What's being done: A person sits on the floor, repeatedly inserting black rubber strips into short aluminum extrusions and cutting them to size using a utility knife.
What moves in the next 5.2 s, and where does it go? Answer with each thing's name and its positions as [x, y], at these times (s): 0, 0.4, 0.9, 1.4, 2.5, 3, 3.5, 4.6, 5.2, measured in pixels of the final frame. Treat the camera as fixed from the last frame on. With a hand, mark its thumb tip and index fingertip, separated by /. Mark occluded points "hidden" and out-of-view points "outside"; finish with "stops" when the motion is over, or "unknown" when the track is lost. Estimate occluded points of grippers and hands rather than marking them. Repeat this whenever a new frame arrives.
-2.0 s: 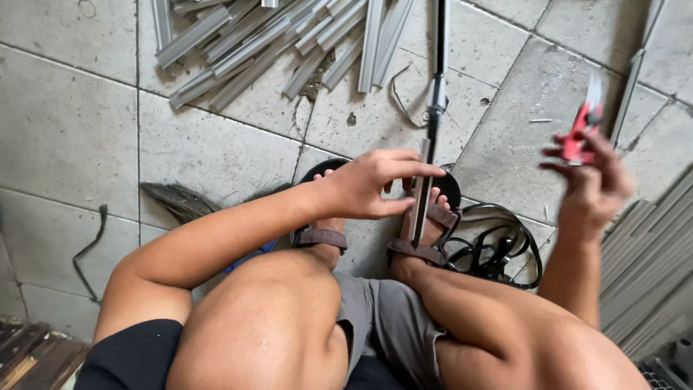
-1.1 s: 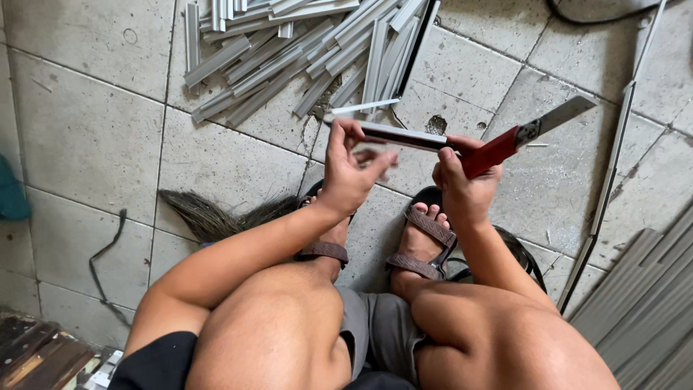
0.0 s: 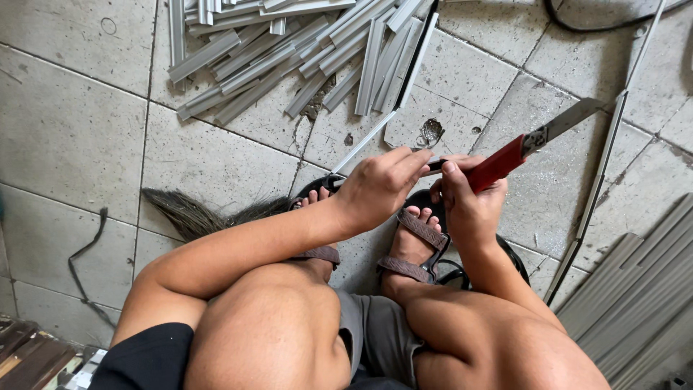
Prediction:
red utility knife: [522, 147] [498, 146] [451, 214] [449, 218] [448, 216] [450, 199] [487, 174] [425, 149] [460, 181]
long black rubber strip threaded with aluminum pieces: [434, 166] [422, 162] [425, 183] [432, 197] [432, 202] [429, 196] [368, 129] [381, 158] [423, 190]
short aluminum extrusion: [417, 169] [397, 168] [396, 183] [399, 193] [396, 198] [397, 202] [392, 200] [258, 148] [358, 236]
short aluminum extrusion: [364, 142] [361, 143] [352, 140] [355, 147] [356, 150] [359, 158] [354, 160] [397, 112] [454, 140]
short aluminum extrusion: [418, 60] [418, 60] [418, 60] [418, 60] [418, 60] [418, 60] [418, 60] [409, 68] [444, 93]
left hand: [425, 167]/[437, 152] [427, 167]/[428, 161] [420, 179]/[423, 190] [423, 194]/[427, 206] [425, 202]/[431, 213] [419, 203]/[424, 216] [420, 198]/[421, 211] [177, 124]/[176, 131] [371, 231]/[386, 215]
right hand: [447, 163]/[447, 162] [463, 167]/[454, 152] [450, 229]/[447, 197] [446, 230]/[436, 199] [445, 227]/[434, 195] [447, 209]/[443, 181] [479, 176]/[473, 160] [384, 172]/[381, 143] [430, 199]/[431, 193]

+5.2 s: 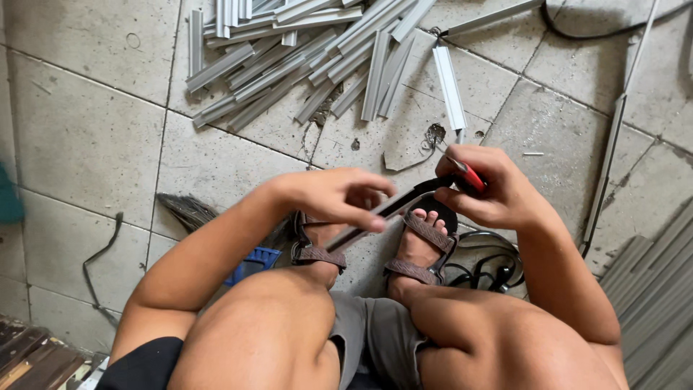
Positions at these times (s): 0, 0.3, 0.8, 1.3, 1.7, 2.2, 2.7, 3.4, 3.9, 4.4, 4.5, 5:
red utility knife: [467, 172] [464, 168] [459, 176] [456, 220] [433, 213] [430, 211] [424, 203] [446, 192] [474, 178] [466, 150] [465, 131] [480, 119]
long black rubber strip threaded with aluminum pieces: [431, 185] [431, 180] [428, 188] [419, 184] [423, 188] [424, 189] [417, 188] [438, 31] [451, 186] [417, 149] [423, 150] [430, 145]
short aluminum extrusion: [370, 220] [379, 190] [380, 195] [385, 188] [389, 190] [384, 191] [381, 195] [283, 164] [269, 161] stops
short aluminum extrusion: [459, 139] [455, 148] [450, 145] [411, 156] [417, 156] [420, 158] [417, 157] [451, 159] [436, 157] [380, 191] [392, 183] [396, 196]
short aluminum extrusion: [449, 88] [450, 87] [444, 86] [420, 85] [426, 84] [426, 85] [425, 89] [434, 81] [434, 81] [442, 105] [444, 109] [458, 78]
short aluminum extrusion: [492, 17] [492, 17] [492, 17] [492, 17] [492, 17] [492, 17] [492, 17] [492, 17] [492, 17] [512, 20] [515, 29] hidden
left hand: [382, 222]/[396, 209] [410, 193]/[414, 202] [401, 198]/[401, 207] [404, 189]/[409, 197] [408, 191]/[414, 197] [407, 192]/[413, 198] [401, 195]/[407, 204] [332, 167]/[332, 164] [360, 146]/[360, 134] [408, 154]/[413, 157] [416, 158]/[422, 158] [423, 158]/[429, 176]
right hand: [438, 191]/[439, 184] [440, 183]/[447, 181] [432, 192]/[436, 186] [457, 228]/[435, 198] [435, 221]/[413, 198] [432, 218]/[415, 200] [424, 214]/[412, 194] [448, 192]/[439, 188] [445, 184]/[450, 176] [445, 153]/[428, 148] [437, 138]/[427, 136] [438, 123]/[435, 127]

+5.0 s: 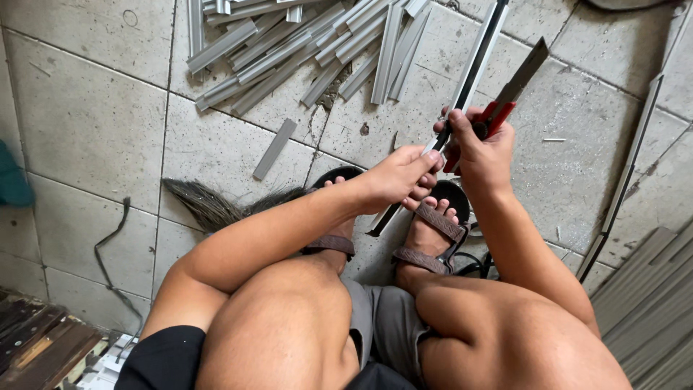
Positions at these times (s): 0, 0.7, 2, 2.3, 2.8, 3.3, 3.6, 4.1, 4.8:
red utility knife: [499, 108] [479, 105] [471, 111] [475, 103] [476, 97] [477, 104] [451, 171] [433, 171] [429, 160]
long black rubber strip threaded with aluminum pieces: [443, 135] [431, 128] [435, 102] [440, 92] [440, 89] [439, 89] [421, 114] [431, 136] [418, 140]
short aluminum extrusion: [406, 190] [397, 189] [391, 176] [392, 168] [391, 165] [386, 152] [375, 148] [382, 156] [380, 164]
short aluminum extrusion: [476, 63] [450, 62] [449, 52] [452, 43] [452, 43] [452, 39] [459, 53] [466, 78] [460, 80]
left hand: [436, 150]/[441, 169] [422, 148]/[426, 166] [420, 128]/[425, 151] [424, 116]/[429, 140] [424, 109]/[430, 135] [418, 119]/[419, 141] [395, 139]/[397, 158] [401, 149]/[396, 173] [399, 163]/[397, 188]
right hand: [453, 112]/[449, 116] [445, 102]/[439, 110] [428, 117]/[426, 123] [433, 107]/[430, 114] [433, 98]/[429, 110] [432, 103]/[429, 114] [428, 178]/[421, 146] [427, 184]/[416, 168] [424, 177]/[418, 160]

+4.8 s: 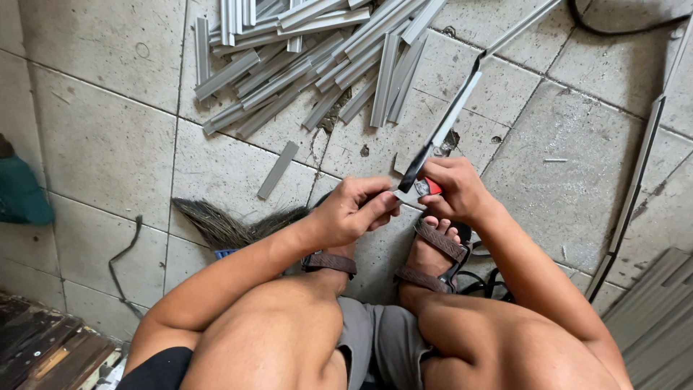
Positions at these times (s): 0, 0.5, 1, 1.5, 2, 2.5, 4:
red utility knife: [428, 186] [438, 171] [494, 103] [434, 180] [522, 118] [535, 105] [504, 117]
long black rubber strip threaded with aluminum pieces: [417, 166] [468, 110] [469, 86] [477, 112] [477, 114] [470, 131] [473, 95]
short aluminum extrusion: [374, 199] [371, 201] [277, 162] [279, 170] stops
short aluminum extrusion: [457, 108] [463, 61] [465, 59] [419, 163] [433, 156] [414, 181] [423, 165]
short aluminum extrusion: [523, 26] [523, 26] [523, 26] [523, 82] [522, 81] [523, 64] [497, 47]
left hand: [395, 194]/[394, 218] [381, 196]/[380, 211] [298, 158]/[294, 136] [437, 130]/[442, 132] [440, 154]/[444, 160] [442, 161]/[445, 180] [434, 148]/[441, 170]
right hand: [422, 204]/[417, 185] [434, 180]/[438, 182] [472, 109]/[490, 96] [387, 183]/[401, 177] [476, 116]/[469, 117] [491, 99]/[486, 105] [467, 113]/[463, 123]

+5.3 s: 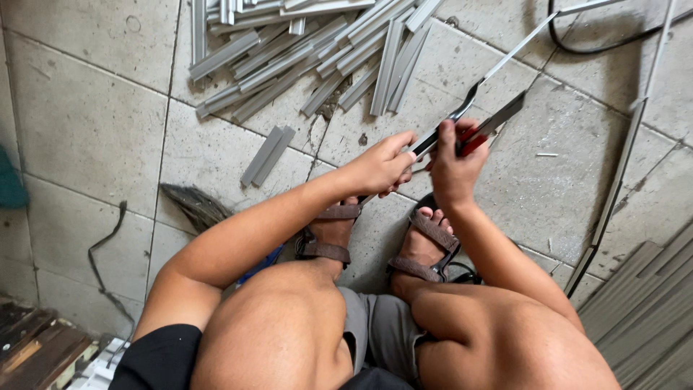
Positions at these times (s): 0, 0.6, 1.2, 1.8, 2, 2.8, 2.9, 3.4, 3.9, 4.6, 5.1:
red utility knife: [481, 132] [448, 152] [443, 153] [451, 158] [445, 156] [523, 47] [516, 33] [442, 198] [478, 158] [527, 119] [526, 101]
long black rubber strip threaded with aluminum pieces: [468, 101] [456, 115] [458, 121] [456, 124] [453, 126] [552, 20] [559, 15] [438, 154] [430, 169] [461, 139] [457, 132]
short aluminum extrusion: [401, 165] [405, 143] [408, 147] [414, 155] [414, 166] [270, 147] [274, 148] [266, 158] stops
short aluminum extrusion: [519, 47] [518, 48] [521, 51] [525, 56] [516, 62] [480, 28] [473, 28] [396, 197] [376, 204] [405, 188] [405, 184]
left hand: [417, 152]/[423, 157] [421, 136]/[414, 154] [427, 137]/[417, 158] [427, 147]/[419, 167] [428, 168]/[430, 185] [283, 154]/[273, 150] [284, 154]/[273, 142] [421, 142]/[420, 153] [424, 177]/[423, 183] [442, 161]/[436, 179] [440, 156]/[433, 176]
right hand: [446, 122]/[441, 128] [449, 159]/[431, 161] [449, 156]/[437, 163] [450, 166]/[441, 164] [441, 156]/[441, 162] [522, 50]/[531, 18] [517, 31]/[523, 12] [420, 177]/[419, 179] [454, 157]/[443, 159] [493, 109]/[480, 112] [493, 90]/[481, 97]

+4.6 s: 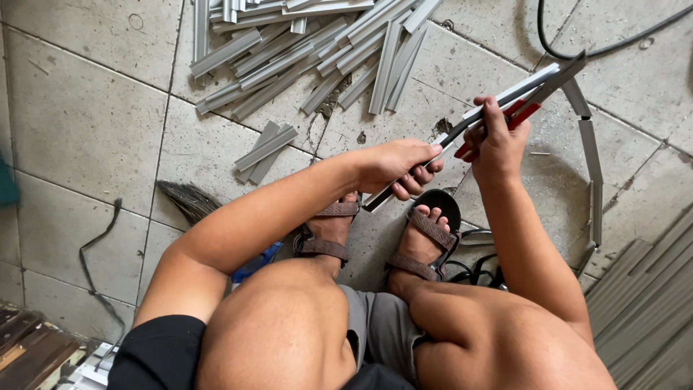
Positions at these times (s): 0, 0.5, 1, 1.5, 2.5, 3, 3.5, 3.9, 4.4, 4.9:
red utility knife: [523, 107] [521, 91] [496, 110] [482, 115] [488, 92] [492, 109] [486, 114] [484, 116] [438, 167] [430, 167]
long black rubber strip threaded with aluminum pieces: [459, 128] [455, 121] [452, 118] [450, 101] [457, 77] [456, 85] [455, 94] [452, 93] [433, 134] [428, 133]
short aluminum extrusion: [405, 175] [404, 172] [408, 168] [408, 160] [412, 161] [406, 162] [400, 162] [399, 161] [378, 180] [378, 182]
left hand: [441, 149]/[436, 167] [439, 145]/[432, 164] [439, 137]/[433, 159] [434, 126]/[433, 150] [440, 125]/[433, 153] [429, 121]/[435, 157] [427, 123]/[432, 153] [425, 122]/[429, 150] [408, 155]/[408, 173] [408, 162]/[407, 184]
right hand: [490, 98]/[477, 102] [490, 81]/[478, 89] [479, 97]/[455, 103] [446, 110]/[441, 113] [458, 83]/[454, 90] [445, 111]/[441, 111] [441, 119]/[443, 124] [442, 117]/[441, 124] [434, 173]/[426, 163] [426, 178]/[424, 166]

